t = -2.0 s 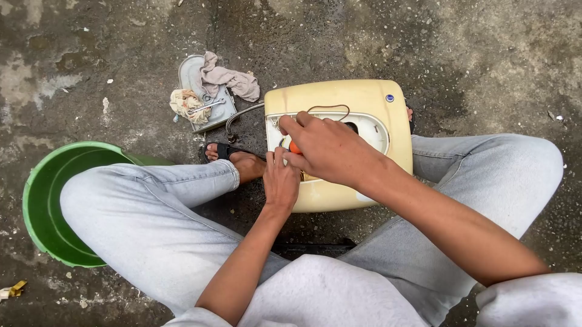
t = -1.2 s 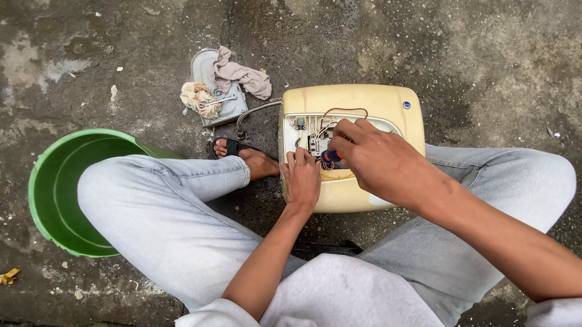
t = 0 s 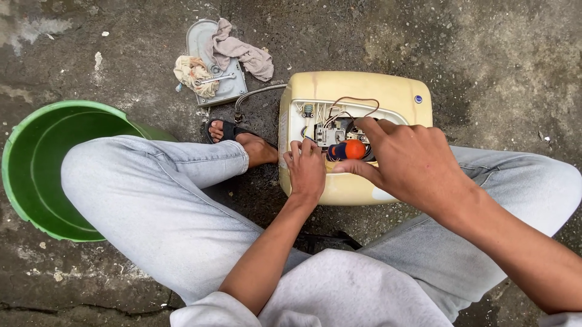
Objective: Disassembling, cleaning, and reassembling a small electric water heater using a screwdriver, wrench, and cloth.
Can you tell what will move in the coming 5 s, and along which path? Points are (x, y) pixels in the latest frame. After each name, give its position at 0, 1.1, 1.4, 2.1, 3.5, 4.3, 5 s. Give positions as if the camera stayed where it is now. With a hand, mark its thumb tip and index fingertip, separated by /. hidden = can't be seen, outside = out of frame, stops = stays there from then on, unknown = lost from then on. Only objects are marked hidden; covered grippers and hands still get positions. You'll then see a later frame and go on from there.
orange and blue screwdriver: (341, 152) (352, 140) (351, 145) (349, 138) (358, 149) (370, 143) (356, 150)
right hand: (340, 168)/(369, 120) (354, 151)/(368, 131) (371, 154)/(350, 133) (349, 152)/(346, 127) (347, 169)/(347, 131) (367, 154)/(370, 114) (366, 163)/(377, 145)

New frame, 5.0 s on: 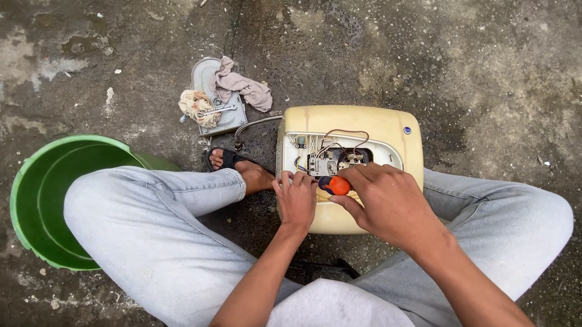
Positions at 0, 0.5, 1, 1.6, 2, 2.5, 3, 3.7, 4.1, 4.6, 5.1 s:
right hand: (340, 198)/(351, 179) (347, 202)/(333, 177) (328, 214)/(350, 167) (334, 202)/(362, 190) (346, 199)/(353, 186) (339, 208)/(336, 160) (343, 198)/(358, 182) (344, 198)/(334, 169) (329, 190)/(361, 183) (341, 189)/(354, 174) (347, 192)/(349, 185)

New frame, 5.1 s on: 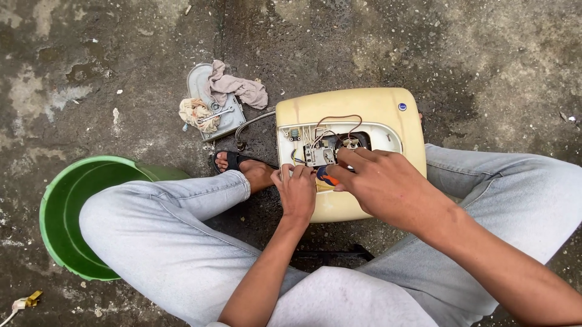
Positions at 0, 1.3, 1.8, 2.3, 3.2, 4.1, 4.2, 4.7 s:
orange and blue screwdriver: (326, 175) (324, 182) (320, 179) (320, 179) (317, 180) (314, 181) (315, 181) (318, 188)
left hand: (314, 175)/(313, 171) (315, 177)/(314, 176) (315, 176)/(314, 176) (314, 177)/(314, 175) (314, 178)/(313, 177) (310, 180)/(310, 179) (313, 179)/(313, 178) (313, 187)/(309, 186)
right hand: (337, 183)/(341, 176) (337, 189)/(341, 180) (323, 201)/(329, 168) (330, 190)/(343, 178) (319, 187)/(343, 181) (316, 185)/(321, 179) (315, 186)/(318, 179) (319, 201)/(314, 181)

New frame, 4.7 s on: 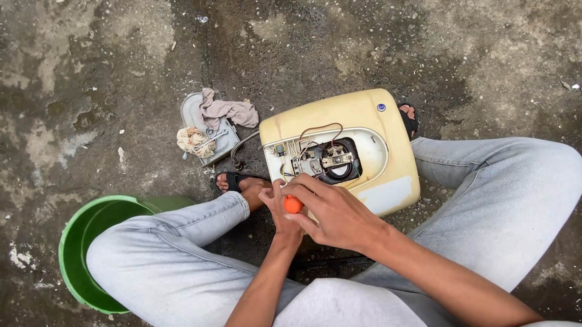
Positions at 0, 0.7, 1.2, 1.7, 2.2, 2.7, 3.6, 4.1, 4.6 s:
orange and blue screwdriver: (292, 203) (444, 223) (454, 223) (471, 222) (458, 200) (444, 201) (425, 196) (425, 199) (377, 169)
small metal screw: hidden hidden hidden hidden (349, 200) (340, 206) (331, 209) (326, 210) (311, 172)
left hand: (305, 198)/(302, 197) (358, 170)/(355, 162) (355, 150)/(352, 157) (363, 174)/(360, 169) (349, 208)/(346, 197) (337, 211)/(336, 198) (326, 214)/(329, 200) (324, 215)/(327, 199) (303, 189)/(288, 158)
right hand: (294, 216)/(287, 198) (428, 228)/(450, 209) (438, 225)/(466, 212) (466, 223)/(480, 216) (477, 202)/(472, 190) (467, 200)/(460, 186) (439, 189)/(436, 182) (433, 185)/(427, 188) (374, 163)/(380, 165)

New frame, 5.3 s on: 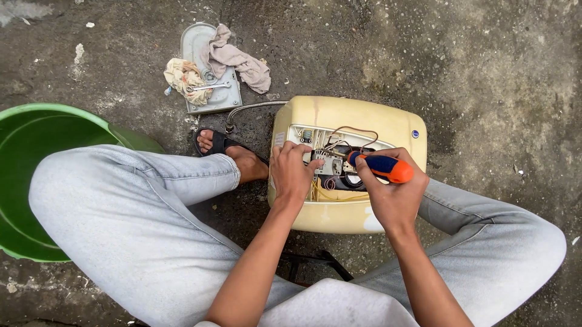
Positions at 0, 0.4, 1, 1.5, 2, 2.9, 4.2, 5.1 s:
orange and blue screwdriver: (368, 163) (361, 157) (358, 148) (347, 141) (350, 151) (344, 151) (340, 143) (358, 147)
left hand: (321, 163)/(310, 152) (320, 162)/(310, 153) (320, 163)/(314, 150) (318, 159)/(315, 149) (318, 159)/(314, 144) (319, 159)/(315, 146) (281, 155)/(307, 163) (313, 152)/(315, 144)
right hand: (363, 163)/(373, 159) (354, 157)/(364, 151) (347, 149)/(360, 136) (363, 146)/(366, 123) (346, 153)/(362, 125) (339, 149)/(372, 165) (350, 243)/(350, 236) (359, 156)/(379, 147)

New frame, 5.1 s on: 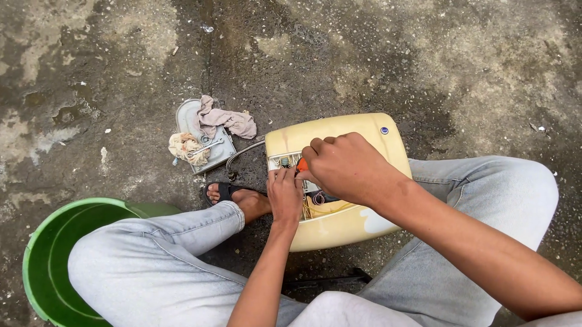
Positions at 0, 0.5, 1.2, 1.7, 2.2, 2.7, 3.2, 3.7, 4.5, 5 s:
right hand: (304, 174)/(321, 160) (299, 172)/(320, 161) (287, 191)/(307, 205) (287, 197)/(298, 194) (312, 171)/(318, 159) (294, 175)/(321, 160) (314, 180)/(323, 161) (314, 182)/(314, 156) (301, 181)/(320, 151) (298, 168)/(327, 149)

